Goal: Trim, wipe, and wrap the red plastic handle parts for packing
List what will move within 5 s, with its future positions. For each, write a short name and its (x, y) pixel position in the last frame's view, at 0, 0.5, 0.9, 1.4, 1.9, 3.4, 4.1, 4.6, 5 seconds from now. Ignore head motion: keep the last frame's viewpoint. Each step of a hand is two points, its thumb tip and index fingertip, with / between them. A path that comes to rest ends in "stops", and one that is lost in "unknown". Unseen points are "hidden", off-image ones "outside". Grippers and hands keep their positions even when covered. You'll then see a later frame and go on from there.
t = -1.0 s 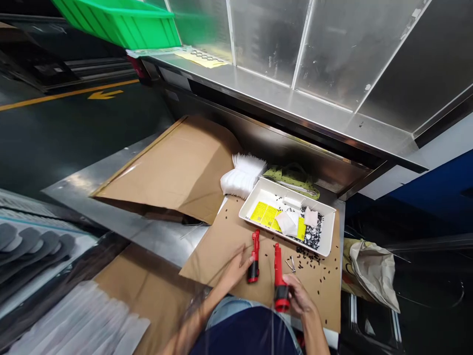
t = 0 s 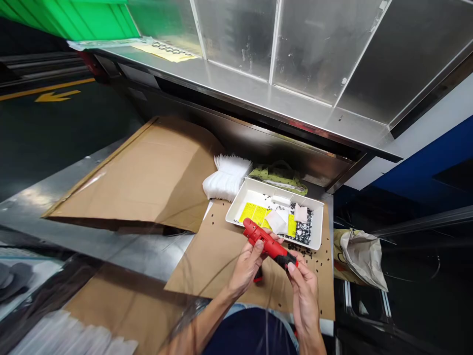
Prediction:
red plastic handle shell with black grip: (271, 246) (274, 247) (272, 247) (272, 245) (271, 241) (263, 235) (248, 228) (270, 242) (277, 252)
metal nail clipper: (283, 263) (283, 263) (283, 263) (283, 263) (283, 263) (283, 263) (283, 263) (295, 246) (313, 298)
left hand: (262, 240)/(272, 228) (267, 243)/(277, 230) (265, 244)/(275, 230) (267, 242)/(276, 228) (267, 237)/(275, 225) (255, 221)/(261, 220) (245, 229)/(253, 217) (265, 237)/(279, 241) (274, 240)/(293, 249)
right hand: (289, 262)/(285, 256) (292, 264)/(288, 258) (291, 262)/(287, 257) (290, 260)/(284, 254) (296, 261)/(293, 258) (292, 265)/(296, 247) (294, 262)/(294, 260) (296, 259)/(300, 254) (317, 308)/(331, 292)

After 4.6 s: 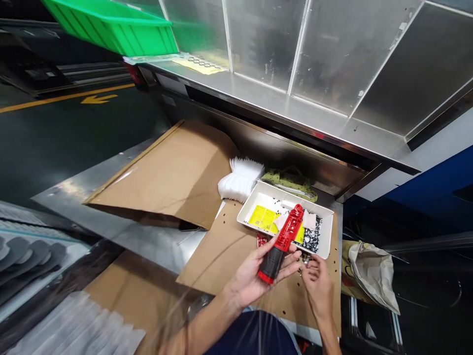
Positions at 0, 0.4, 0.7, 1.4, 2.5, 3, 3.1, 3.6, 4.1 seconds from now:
red plastic handle shell with black grip: (282, 244) (288, 254) (294, 261) (299, 269) (301, 270) (302, 270) (302, 270) (302, 271) (305, 274)
metal nail clipper: (304, 251) (325, 302) (330, 301) (330, 309) (309, 311) (308, 312) (307, 313) (316, 317) (311, 315)
left hand: (277, 239)/(291, 243) (286, 242)/(304, 253) (293, 259)/(300, 248) (294, 263)/(308, 246) (298, 255)/(308, 245) (299, 254)/(311, 245) (300, 255)/(310, 245) (301, 255)/(311, 247) (305, 258)/(313, 248)
right hand: (304, 264)/(308, 260) (328, 313)/(343, 299) (334, 316)/(346, 308) (334, 326)/(346, 322) (310, 333)/(323, 323) (304, 332)/(319, 322) (304, 332)/(318, 323) (320, 338)/(333, 337) (310, 334)/(322, 329)

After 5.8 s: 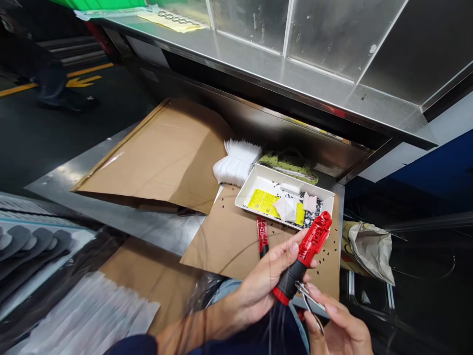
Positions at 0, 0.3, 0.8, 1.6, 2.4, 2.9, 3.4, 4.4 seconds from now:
red plastic handle shell with black grip: (263, 239) (263, 239) (263, 239) (263, 238) (277, 238) (294, 250) (297, 258) (302, 259)
red plastic handle shell with black grip: (303, 257) (304, 258) (302, 257) (250, 228) stops
metal nail clipper: (310, 301) (309, 300) (314, 302) hidden (327, 278) (317, 300) (305, 304) (325, 315)
left hand: (303, 243)/(311, 231) (304, 245)/(311, 231) (300, 242)/(312, 231) (229, 230)/(223, 225) (278, 224)/(288, 237) (292, 239)/(308, 230) (296, 245)/(313, 233) (303, 248)/(317, 233)
right hand: (310, 315)/(327, 310) (305, 314)/(320, 310) (314, 316)/(326, 313) (258, 256)/(265, 260) (320, 284)/(322, 262) (316, 319)/(331, 313) (301, 322)/(324, 315) (318, 333)/(335, 330)

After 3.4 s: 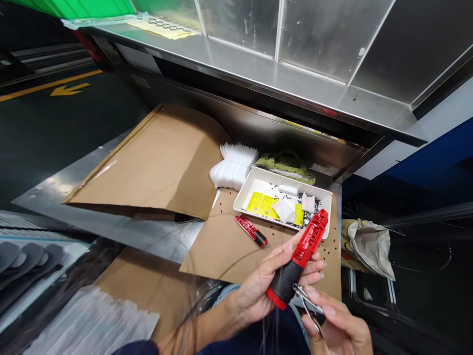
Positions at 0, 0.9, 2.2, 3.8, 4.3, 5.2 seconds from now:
red plastic handle shell with black grip: (299, 259) (302, 260) (309, 265) (300, 256) (292, 243) (275, 223)
metal nail clipper: (308, 304) (328, 314) (322, 314) (381, 301) (334, 278) (296, 258)
left hand: (297, 246)/(313, 233) (304, 248)/(317, 233) (312, 254)/(322, 238) (296, 237)/(319, 241) (283, 233)/(306, 237) (264, 220)/(283, 214)
right hand: (305, 322)/(327, 313) (322, 332)/(339, 328) (324, 330)/(337, 327) (361, 315)/(385, 297) (297, 257)/(297, 246) (304, 256)/(304, 247)

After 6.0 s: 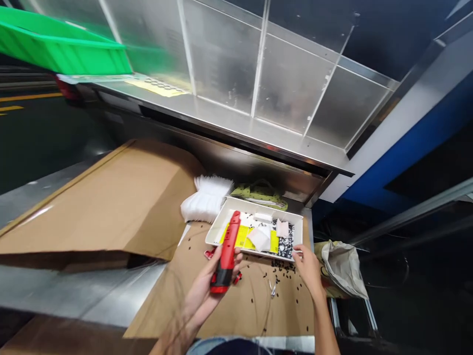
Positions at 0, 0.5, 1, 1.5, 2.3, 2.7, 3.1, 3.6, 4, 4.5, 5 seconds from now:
red plastic handle shell with black grip: (227, 253) (239, 258) (250, 262) (263, 272) (269, 260) (272, 253) (275, 267) (276, 271) (279, 262) (273, 264) (276, 268)
white wiping pad: (259, 239) (264, 229) (318, 251) (291, 255) (278, 260) (266, 268) (297, 236) (297, 241) (308, 233) (309, 229) (305, 228)
right hand: (295, 252)/(292, 251) (254, 216)/(256, 217) (321, 248)/(297, 240) (292, 279)/(288, 255) (282, 290)/(283, 264) (278, 289)/(277, 264) (297, 272)/(288, 254) (302, 266)/(294, 250) (306, 257)/(300, 240) (303, 257)/(301, 241) (301, 254)/(298, 238)

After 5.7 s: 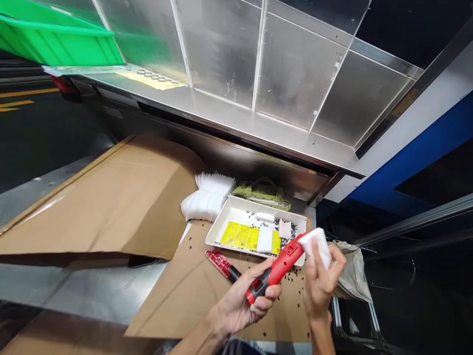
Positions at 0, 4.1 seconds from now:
left hand: (273, 256)/(274, 285) (211, 294)/(216, 281)

